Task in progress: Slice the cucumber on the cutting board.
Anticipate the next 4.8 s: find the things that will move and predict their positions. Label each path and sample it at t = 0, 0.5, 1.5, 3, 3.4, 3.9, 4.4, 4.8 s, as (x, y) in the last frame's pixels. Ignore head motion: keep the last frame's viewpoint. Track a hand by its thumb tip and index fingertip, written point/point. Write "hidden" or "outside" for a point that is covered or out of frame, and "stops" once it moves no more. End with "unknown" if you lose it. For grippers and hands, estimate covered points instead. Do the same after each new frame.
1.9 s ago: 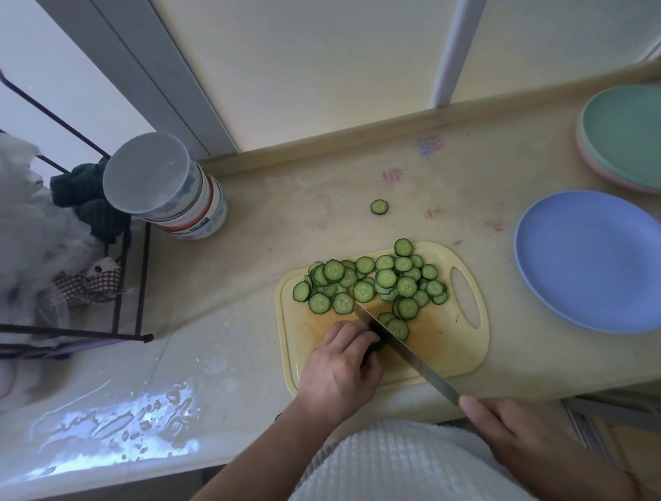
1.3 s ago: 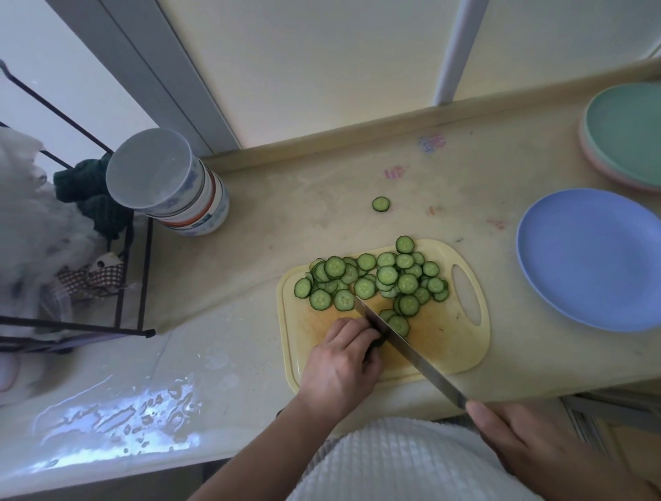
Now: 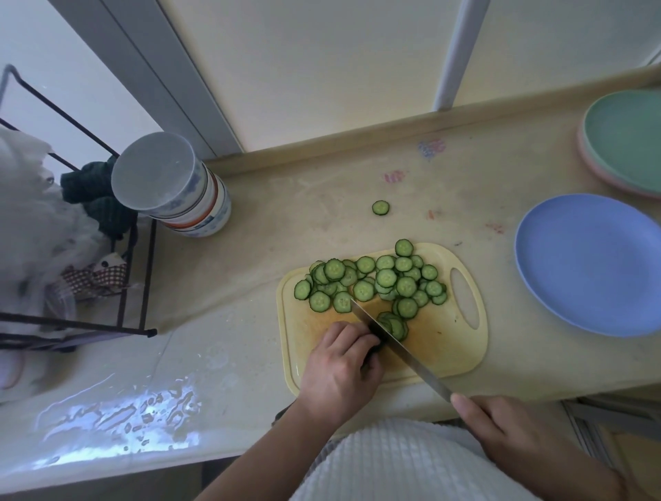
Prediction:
right hand: (457, 392)/(481, 425) (445, 395)/(463, 426) (469, 415)/(502, 444) (460, 408)/(499, 440) (462, 411)/(498, 446) (458, 404)/(500, 433) (443, 405)/(479, 438) (454, 402)/(495, 435)

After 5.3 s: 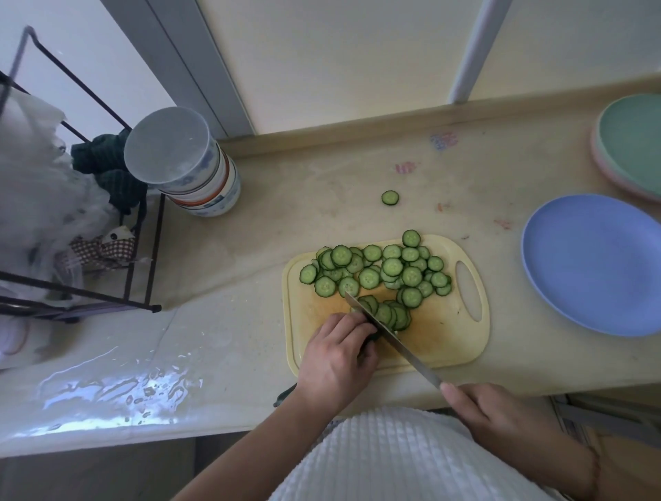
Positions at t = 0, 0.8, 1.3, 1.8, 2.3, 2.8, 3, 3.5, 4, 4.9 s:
cleaver with brown handle: (402, 349) (409, 350) (403, 347) (399, 347) (403, 347) (402, 348) (393, 344) (399, 315) (401, 306) (412, 317)
dark green cucumber: (370, 339) (368, 338) (367, 340) (368, 340) (368, 340) (367, 340) (366, 341) (367, 344) (363, 331) (329, 366)
left hand: (367, 338)/(373, 327) (367, 339)/(371, 328) (366, 337)/(371, 328) (365, 336)/(372, 328) (366, 338)/(371, 328) (365, 337)/(370, 330) (364, 337)/(369, 330) (366, 339)/(370, 331) (392, 371)/(398, 364) (325, 279)/(331, 272)
right hand: (441, 381)/(471, 418) (460, 388)/(487, 419) (450, 377)/(477, 415) (442, 384)/(473, 418) (456, 382)/(475, 413) (468, 390)/(469, 412) (433, 376)/(463, 412) (442, 342)/(484, 364) (457, 339)/(489, 338) (466, 338)/(506, 341)

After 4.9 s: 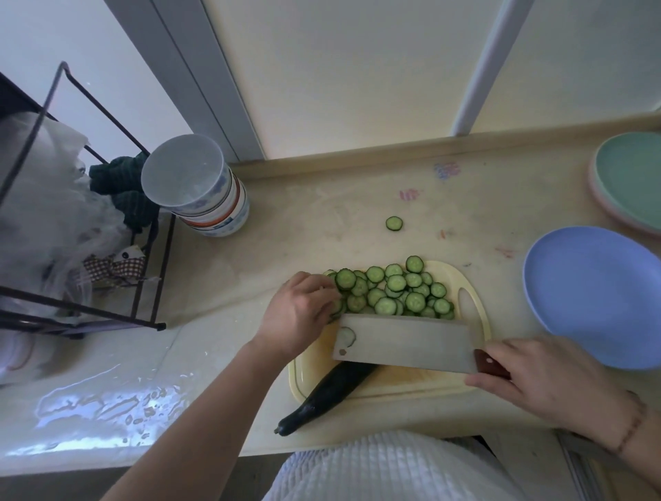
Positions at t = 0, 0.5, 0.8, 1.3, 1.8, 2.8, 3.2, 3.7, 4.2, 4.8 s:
cleaver with brown handle: (415, 344) (419, 364) (409, 376) (409, 379) (396, 370) (392, 370) (397, 372) (398, 376) (392, 370) (398, 378)
dark green cucumber: (330, 391) (367, 365) stops
left hand: (328, 302)/(335, 296) (366, 377)/(370, 357) (361, 373)/(371, 356) (362, 372)/(370, 355) stops
right hand: (469, 368)/(508, 372) (467, 398)/(503, 442) (467, 417)/(494, 450) (464, 412)/(497, 441) (437, 401)/(474, 432) (431, 400)/(466, 434) (444, 410)/(481, 438) (445, 410)/(479, 443) (437, 400)/(476, 436) (452, 412)/(477, 444)

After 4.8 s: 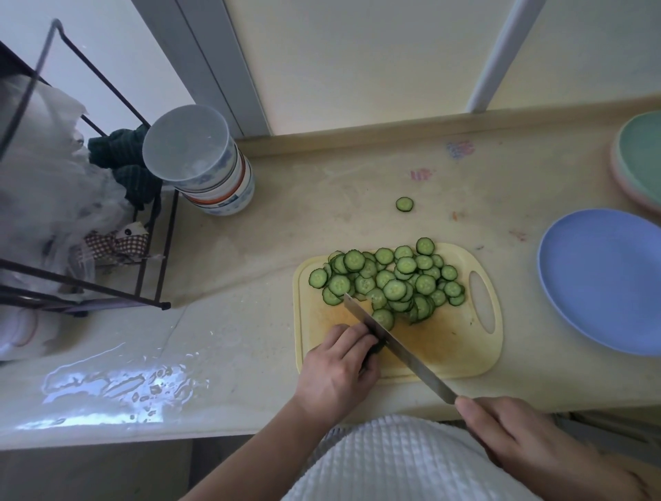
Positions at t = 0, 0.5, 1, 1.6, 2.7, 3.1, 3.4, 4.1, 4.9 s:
cleaver with brown handle: (409, 359) (399, 353) (401, 355) (400, 352) (396, 354) (401, 357) (401, 359) (396, 360) (407, 324)
dark green cucumber: (373, 350) (370, 352) (369, 353) (367, 353) (366, 355) stops
right hand: (467, 395)/(489, 426) (437, 383)/(471, 423) (447, 387)/(485, 423) (445, 387)/(483, 427) (449, 391)/(462, 423) (465, 403)/(472, 439) (460, 403)/(471, 443) (445, 398)/(475, 433) (450, 345)/(483, 382)

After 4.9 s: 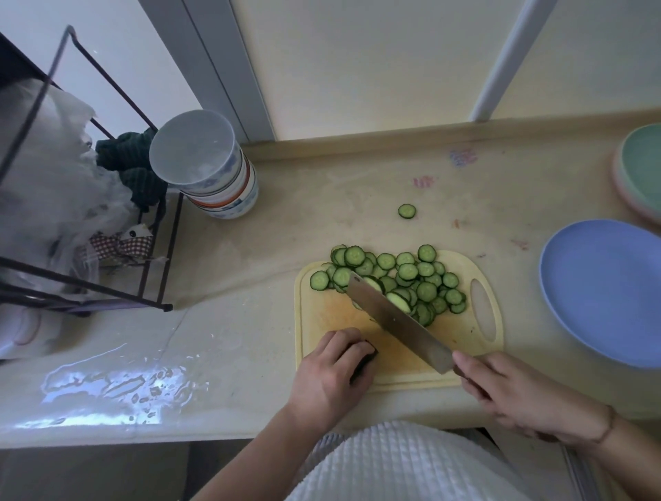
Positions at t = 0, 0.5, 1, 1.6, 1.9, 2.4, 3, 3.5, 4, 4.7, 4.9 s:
cleaver with brown handle: (408, 331) (424, 323) (426, 319) (419, 319) (456, 318) (442, 346) (438, 349) (464, 339) (417, 368) (424, 375) (425, 378)
dark green cucumber: (364, 363) (351, 369) (336, 375) (336, 375) (336, 375) (336, 375) (336, 375) (336, 375) (361, 360) (373, 363) (374, 362)
left hand: (370, 355)/(368, 347) (396, 351)/(399, 321) (391, 324)/(403, 298) (350, 298)/(348, 281) (334, 288)/(330, 277) (310, 301)/(323, 291) (349, 301)/(354, 292) (304, 294)/(310, 289) (363, 367)/(363, 340) (374, 358)/(379, 342) (374, 357)/(379, 341)
right hand: (450, 353)/(483, 391) (458, 362)/(488, 364) (448, 351)/(475, 349) (468, 356)/(507, 352) (515, 374)/(559, 391) (508, 401)/(539, 403) (497, 398)/(534, 399) (524, 393)/(551, 412) (461, 399)/(496, 442) (473, 408)/(495, 450) (500, 440)/(476, 445)

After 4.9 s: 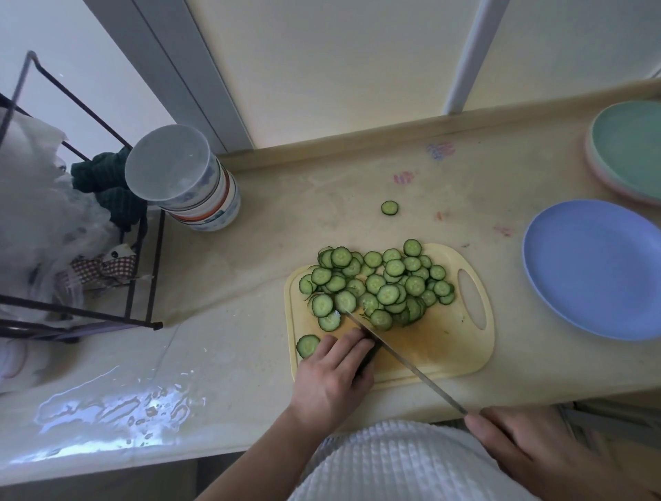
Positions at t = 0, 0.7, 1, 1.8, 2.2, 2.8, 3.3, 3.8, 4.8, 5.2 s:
cleaver with brown handle: (416, 372) (405, 363) (411, 363) (402, 361) (409, 364) (393, 359) (401, 361) (402, 360) (396, 362) (405, 363)
right hand: (491, 426)/(472, 433) (448, 395)/(475, 430) (480, 412)/(476, 438) (435, 390)/(473, 427) (462, 400)/(476, 442) (435, 390)/(459, 428) (438, 397)/(477, 433) (442, 391)/(477, 431) (432, 391)/(453, 421) (465, 411)/(472, 444)

